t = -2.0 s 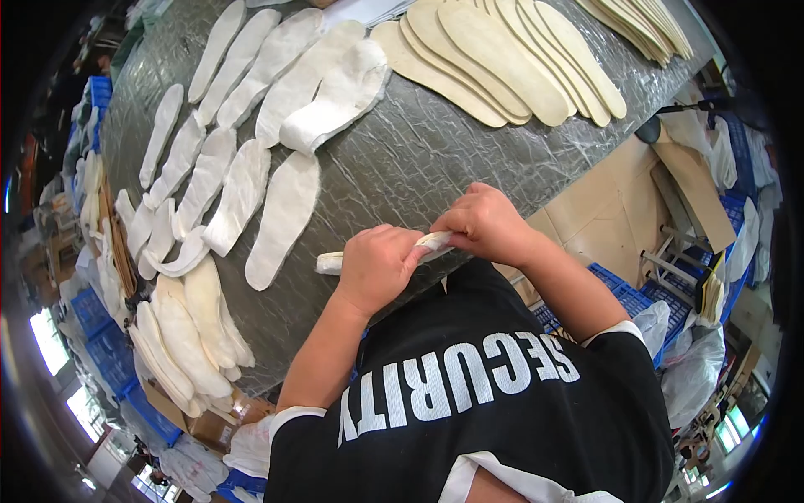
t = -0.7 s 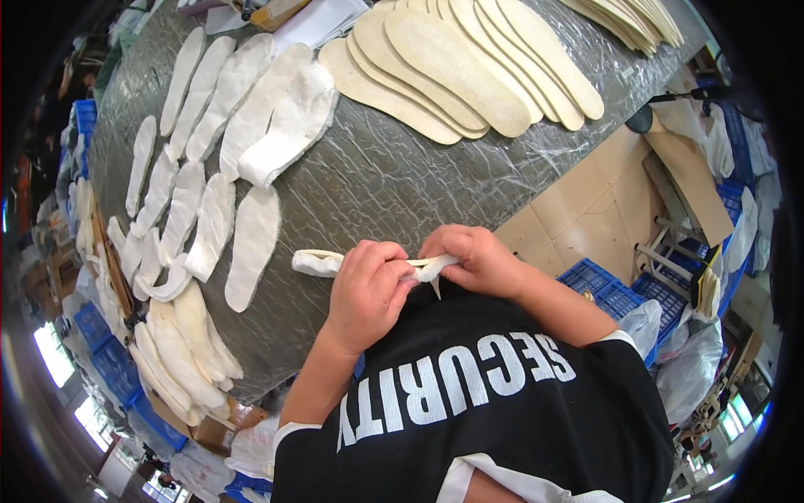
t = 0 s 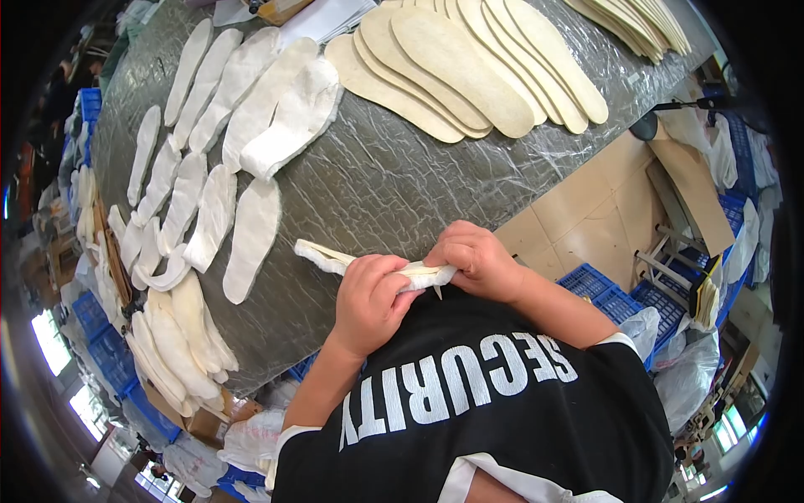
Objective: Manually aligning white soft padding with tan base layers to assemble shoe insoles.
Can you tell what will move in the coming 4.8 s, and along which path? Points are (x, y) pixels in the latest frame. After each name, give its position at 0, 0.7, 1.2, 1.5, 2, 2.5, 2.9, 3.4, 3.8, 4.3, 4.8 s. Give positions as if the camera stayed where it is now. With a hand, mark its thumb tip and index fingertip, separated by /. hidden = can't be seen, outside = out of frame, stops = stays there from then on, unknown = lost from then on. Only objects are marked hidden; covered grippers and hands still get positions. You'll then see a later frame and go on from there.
tan insole base with white padding: (374, 268) (394, 264) (419, 246) (414, 261) (389, 275) (396, 276) (396, 268) (401, 259) (395, 280) (414, 286) (404, 274)
left hand: (416, 291)/(405, 280) (320, 252)/(307, 224) (363, 270)/(357, 259) (366, 277)/(357, 271) (394, 281)/(386, 264) (398, 287)/(385, 270) (389, 284)/(360, 272) (380, 281)/(382, 279) (355, 267)/(350, 240) (385, 273)/(382, 264) (371, 237)/(375, 230)
right hand: (444, 268)/(431, 262) (469, 250)/(456, 252) (483, 228)/(476, 226) (475, 236)/(459, 236) (444, 257)/(429, 252) (440, 262)/(425, 253) (430, 264)/(414, 251) (416, 258)/(410, 234) (414, 260)/(391, 229) (417, 239)/(410, 234) (437, 269)/(436, 255)

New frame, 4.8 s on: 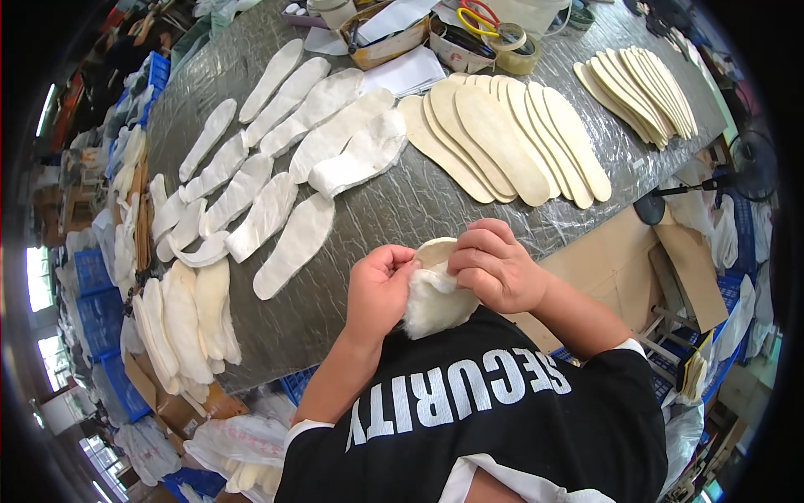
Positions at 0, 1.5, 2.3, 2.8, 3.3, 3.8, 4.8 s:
tan insole base with white padding: (436, 292) (444, 301) (440, 306) (446, 299) (442, 302) (440, 297) (416, 295)
left hand: (413, 260)/(418, 256) (435, 315)/(425, 304) (443, 326)/(435, 309) (439, 315)/(427, 297) (426, 303)/(423, 299) (440, 320)/(428, 300) (407, 279)/(395, 253)
right hand: (465, 289)/(466, 277) (458, 310)/(466, 290) (463, 316)/(453, 280) (452, 312)/(439, 292) (449, 316)/(431, 296) (449, 300)/(442, 294) (413, 299)/(383, 257)

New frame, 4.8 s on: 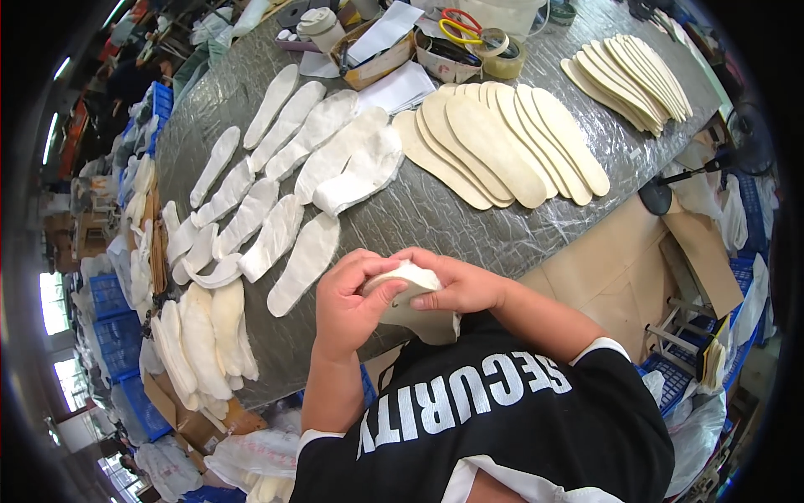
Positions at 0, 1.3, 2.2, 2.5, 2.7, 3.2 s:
tan insole base with white padding: (416, 303) (398, 322) (410, 327) (414, 334) (414, 335) (391, 317)
left hand: (405, 289)/(393, 264) (381, 346)/(376, 315) (407, 345)/(395, 322) (397, 331)/(388, 318) (395, 327)/(388, 319) (394, 323)/(377, 300)
right hand: (414, 307)/(384, 269) (403, 318)/(406, 314) (392, 318)/(399, 325) (393, 302)/(398, 316) (391, 307)/(398, 321) (402, 336)/(394, 311)

